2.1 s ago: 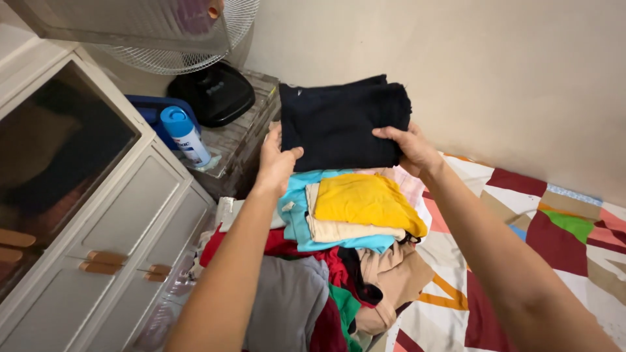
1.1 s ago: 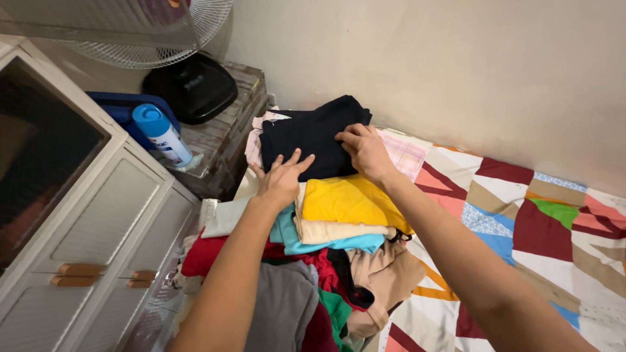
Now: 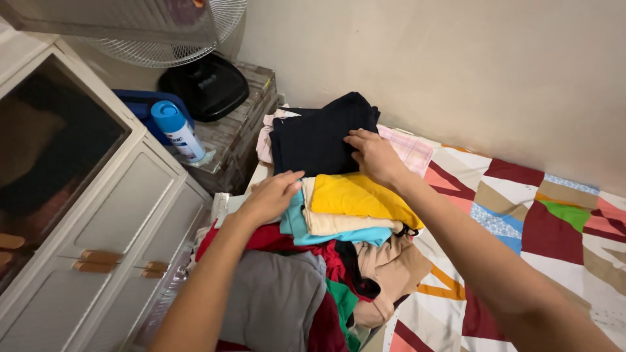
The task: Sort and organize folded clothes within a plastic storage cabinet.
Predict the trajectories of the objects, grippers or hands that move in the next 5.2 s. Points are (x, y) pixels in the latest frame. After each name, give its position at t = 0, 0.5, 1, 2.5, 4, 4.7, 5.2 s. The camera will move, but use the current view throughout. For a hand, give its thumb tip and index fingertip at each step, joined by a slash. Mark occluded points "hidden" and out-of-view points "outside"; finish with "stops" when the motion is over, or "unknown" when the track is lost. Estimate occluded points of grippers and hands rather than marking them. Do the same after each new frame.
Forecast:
folded black and navy clothes: (321, 139) (324, 142) (324, 142) (317, 137) (312, 123) (308, 124) (281, 139)
small yellow garment: (360, 198) (350, 194) (370, 190) (336, 210) stops
left hand: (297, 185)/(299, 173) (289, 220)/(305, 208) (288, 230)/(307, 219) (286, 148)/(274, 150) (232, 142)/(266, 118) (260, 136)/(276, 125) (225, 130)/(247, 124)
right hand: (355, 155)/(346, 139) (330, 229)/(325, 187) (349, 178)/(346, 166) (345, 128)/(368, 132) (351, 106)/(348, 116) (369, 107)/(352, 103) (336, 126)/(320, 130)

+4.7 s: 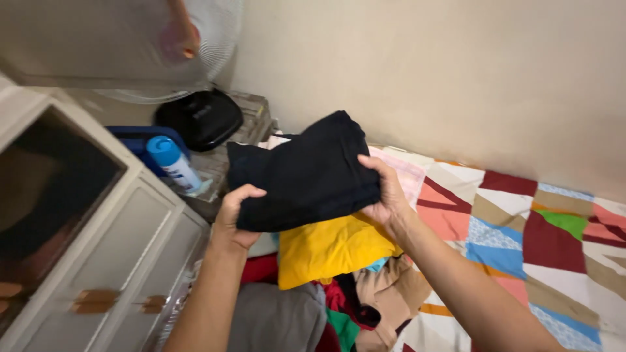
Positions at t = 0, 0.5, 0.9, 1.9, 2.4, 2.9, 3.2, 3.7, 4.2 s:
folded black and navy clothes: (305, 176) (280, 193) (274, 198) (177, 211) outside outside outside outside hidden
left hand: (259, 191)/(275, 177) (224, 192)/(245, 182) (209, 196)/(233, 184) (41, 232)/(99, 206) outside unknown
right hand: (364, 157)/(347, 153) (333, 180)/(317, 182) (332, 183)/(314, 184) (249, 188)/(230, 188) (70, 151)/(55, 145) outside unknown

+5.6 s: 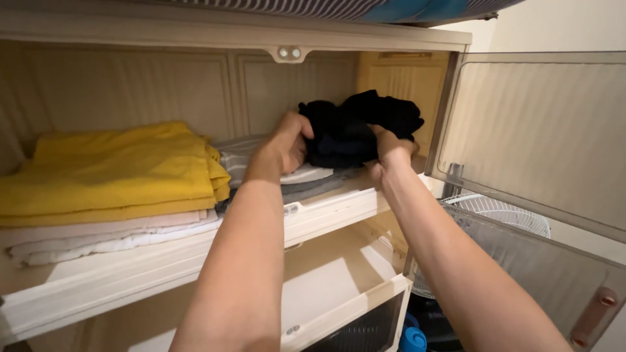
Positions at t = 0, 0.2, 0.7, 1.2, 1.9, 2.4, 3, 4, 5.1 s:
folded black and navy clothes: (357, 127) (353, 128) (352, 130) (346, 130) (354, 134) (360, 141) (356, 148) (355, 155) (331, 149)
left hand: (310, 125)/(312, 126) (311, 133)/(314, 129) (310, 140)/(316, 138) (338, 196)/(321, 167) (307, 188)/(300, 168) (330, 130)/(326, 130) (360, 164)/(328, 147) (345, 189)/(313, 152) (415, 171)/(407, 123)
right hand: (372, 124)/(392, 138) (370, 124)/(387, 132) (337, 173)/(324, 120) (346, 152)/(331, 112) (337, 174)/(334, 135) (331, 183)/(333, 156) (358, 133)/(365, 125) (358, 132)/(360, 134) (442, 187)/(436, 165)

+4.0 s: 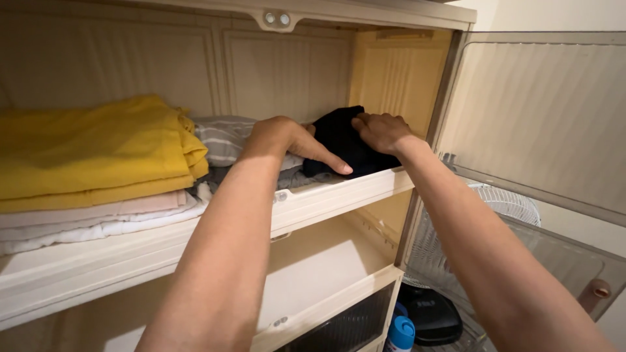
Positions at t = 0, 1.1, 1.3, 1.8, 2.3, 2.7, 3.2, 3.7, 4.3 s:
folded black and navy clothes: (352, 144) (328, 136) (340, 139) (340, 139) hidden hidden hidden hidden hidden
left hand: (343, 176)/(310, 139) (415, 158)/(408, 110) (448, 192)/(445, 136) (541, 323)/(537, 263) outside outside outside outside outside
right hand: (356, 119)/(359, 122) (443, 174)/(437, 152) (476, 200)/(467, 175) (593, 340)/(575, 307) outside outside outside outside outside

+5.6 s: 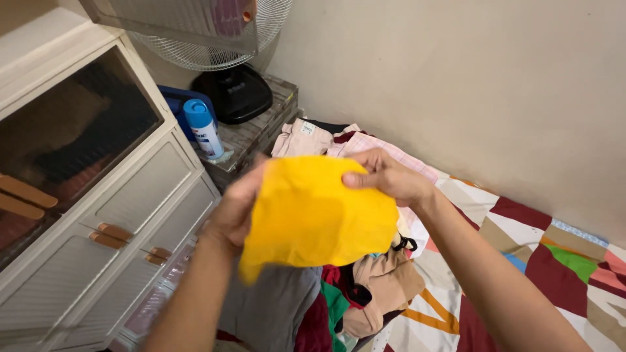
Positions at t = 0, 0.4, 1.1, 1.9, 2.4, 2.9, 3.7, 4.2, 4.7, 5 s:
small yellow garment: (318, 212) (307, 237) (298, 210) (337, 191) (338, 160) (365, 128) (350, 168) (355, 164) stops
cream garment with black trim: (396, 238) (396, 238) (396, 238) (396, 238) (396, 238) (396, 238) (396, 238) (396, 238) (338, 216) (334, 214)
left hand: (286, 179)/(301, 183) (274, 176)/(292, 179) (262, 173)/(284, 173) (289, 182)/(292, 168) (293, 151)/(290, 144) (321, 140)/(320, 129) (303, 182)/(295, 170) (323, 224)/(324, 209) (318, 239)/(325, 226) (319, 219)/(322, 208)
right hand: (344, 179)/(331, 179) (312, 162)/(318, 148) (341, 179)/(333, 144) (373, 187)/(371, 170) (385, 157)/(386, 149) (400, 138)/(403, 124) (387, 200)/(386, 187) (352, 230)/(353, 215) (341, 247)/(340, 222) (348, 237)/(339, 213)

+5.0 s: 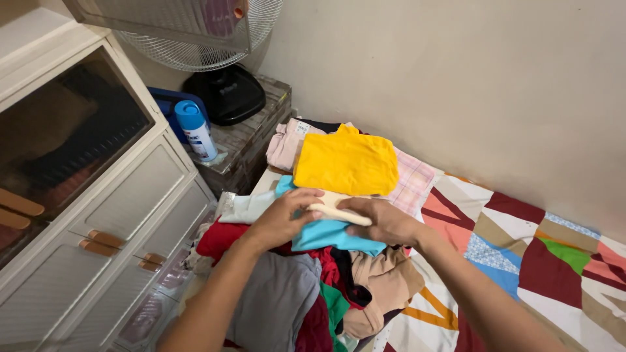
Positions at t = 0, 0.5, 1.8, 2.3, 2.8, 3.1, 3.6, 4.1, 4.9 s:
small yellow garment: (346, 162) (346, 162) (361, 144) (363, 132) (354, 100) (337, 93) (320, 98) (336, 102) (346, 169)
cream garment with black trim: (337, 207) (332, 186) (291, 151) (294, 108) (324, 120) (320, 124) (313, 131) (318, 145) (340, 203)
left hand: (319, 216)/(323, 205) (303, 165)/(286, 164) (248, 130)/(279, 127) (244, 85)/(278, 82) (290, 102)/(321, 105) (297, 102)/(323, 102) (279, 100)/(303, 87) (280, 115)/(305, 99) (278, 165)/(294, 174)
right hand: (349, 233)/(339, 209) (339, 172)/(340, 174) (340, 191)/(324, 161) (367, 131)/(365, 137) (351, 107)/(355, 97) (318, 145)/(321, 119) (362, 119)/(352, 118) (390, 130)/(354, 129) (368, 180)/(363, 169)

